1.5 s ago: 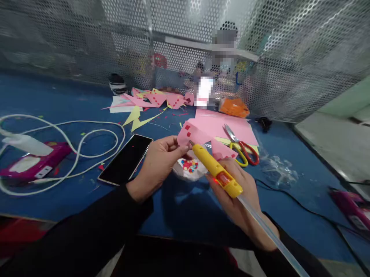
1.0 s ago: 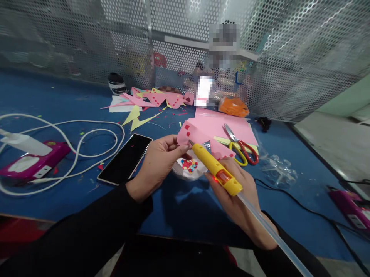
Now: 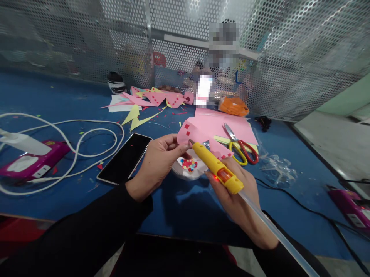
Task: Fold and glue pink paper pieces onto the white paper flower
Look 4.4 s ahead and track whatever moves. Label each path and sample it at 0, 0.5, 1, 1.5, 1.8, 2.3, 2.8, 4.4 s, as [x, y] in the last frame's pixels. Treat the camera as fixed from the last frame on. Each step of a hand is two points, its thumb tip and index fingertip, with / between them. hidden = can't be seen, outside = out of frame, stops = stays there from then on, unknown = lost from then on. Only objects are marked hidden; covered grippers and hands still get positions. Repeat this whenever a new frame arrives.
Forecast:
yellow hot glue gun: [220, 169] [220, 169] [221, 169] [224, 167] [243, 160] [304, 147] [285, 157] [288, 163]
pink paper cutout with red squares: [202, 136] [203, 136] [202, 136] [203, 135] [198, 136] [203, 136] [202, 137] [190, 129]
left hand: [198, 145]/[193, 144] [198, 145]/[192, 144] [196, 144]/[193, 143] [196, 145]/[193, 141] [194, 144]/[191, 144] [194, 142]/[188, 144] [192, 141]/[187, 146] [187, 135]/[182, 137]
right hand: [209, 171]/[215, 175] [209, 170]/[216, 176] [211, 172]/[216, 176] [213, 170]/[217, 171] [225, 165]/[223, 164] [288, 148]/[282, 151] [281, 161]/[283, 165] [191, 155]/[186, 159]

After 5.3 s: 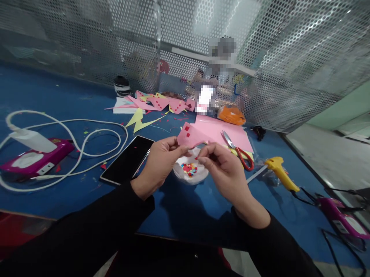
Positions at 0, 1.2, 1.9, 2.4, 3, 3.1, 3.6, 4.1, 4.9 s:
pink paper cutout with red squares: [197, 136] [201, 144] [202, 144] [202, 144] [203, 144] [202, 144] [202, 143] [202, 144] [199, 149]
small red square: [197, 158] [201, 153] [200, 152] [202, 152] [203, 151] [202, 151] [199, 152] [199, 152] hidden
left hand: [197, 146]/[191, 147] [202, 155]/[200, 154] [201, 153]/[198, 153] [202, 156]/[199, 155] [200, 150]/[197, 152] [200, 149]/[198, 154] [199, 148]/[199, 153] [200, 152]/[199, 155] [204, 154]/[196, 157]
right hand: [202, 156]/[201, 159] [207, 152]/[206, 154] [205, 151]/[204, 153] [207, 151]/[206, 154] [208, 150]/[207, 154] [207, 151]/[206, 155] [203, 152]/[202, 155] [203, 152]/[202, 156] [207, 152]/[207, 147]

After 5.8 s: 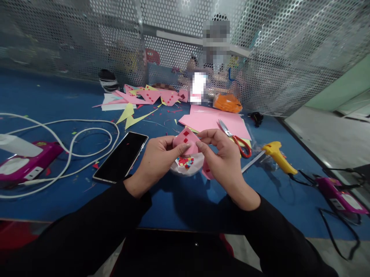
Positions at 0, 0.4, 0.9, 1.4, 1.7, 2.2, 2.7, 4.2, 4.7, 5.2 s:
left hand: [193, 145]/[189, 150] [192, 143]/[188, 148] [191, 135]/[186, 148] [196, 143]/[189, 147] [192, 143]/[187, 148] [189, 135]/[186, 149] [176, 129]/[175, 125] [160, 91]/[160, 93] [154, 97]/[153, 100] [149, 101]/[152, 95]
right hand: [200, 143]/[200, 138] [202, 139]/[202, 135] [206, 136]/[205, 135] [206, 138]/[203, 136] [204, 139]/[201, 136] [208, 136]/[206, 135] [209, 135]/[205, 133] [184, 169]/[175, 162] [182, 172]/[173, 171] [183, 172]/[174, 170]

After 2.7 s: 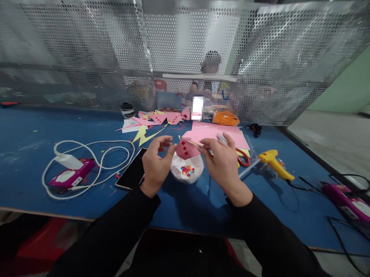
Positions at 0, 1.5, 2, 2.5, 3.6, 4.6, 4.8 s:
pink paper cutout with red squares: [190, 148] [168, 114] [167, 115] [166, 116] [171, 114] [167, 117] [167, 117]
large pointed pink paper sheet: [202, 135] [202, 135] [202, 135] [202, 135] [202, 135] [202, 134] [199, 127]
left hand: [176, 144]/[176, 141] [167, 114]/[167, 115] [163, 118]/[162, 121] [159, 122]/[161, 117] [175, 119]/[175, 118] [188, 130]/[185, 128] [185, 120]/[182, 119]
right hand: [202, 147]/[199, 146] [184, 174]/[177, 169] [182, 177]/[176, 177] [182, 176]/[176, 176] [179, 178]/[175, 179] [180, 176]/[178, 180] [181, 175]/[178, 178]

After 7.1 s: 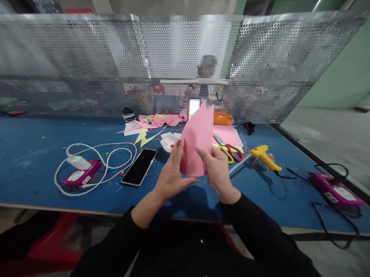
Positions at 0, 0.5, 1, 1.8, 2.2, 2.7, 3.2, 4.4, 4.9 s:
large pointed pink paper sheet: [197, 144] [187, 161] [188, 159] [170, 160] [164, 162] hidden hidden [173, 169] [163, 188]
left hand: [201, 181]/[185, 140] [195, 181]/[184, 150] [203, 196]/[194, 157] [173, 161]/[175, 158] [167, 159]/[163, 153] unknown
right hand: [198, 146]/[198, 145] [198, 150]/[197, 156] [198, 149]/[200, 157] [209, 156]/[209, 168] [209, 167]/[209, 176] [201, 168]/[200, 161] [207, 143]/[189, 150] [189, 167]/[187, 162] [199, 167]/[198, 161]

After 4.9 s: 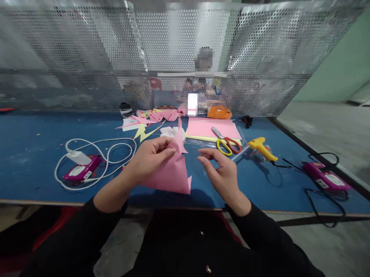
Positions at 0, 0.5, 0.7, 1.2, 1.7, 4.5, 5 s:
large pointed pink paper sheet: [172, 165] [199, 146] [200, 147] [167, 158] [177, 164] hidden [182, 165]
scissors with red and yellow handles: [224, 140] [224, 140] [224, 140] [224, 140] [225, 139] [203, 157] [222, 159]
left hand: [179, 151]/[180, 150] [179, 157]/[193, 163] [180, 155]/[190, 161] [158, 162]/[158, 160] [175, 151]/[174, 152] unknown
right hand: [200, 157]/[198, 152] [212, 146]/[238, 111] [221, 157]/[216, 159] [190, 187]/[185, 183] [220, 143]/[221, 139] [193, 158]/[197, 149] [215, 160]/[215, 154]

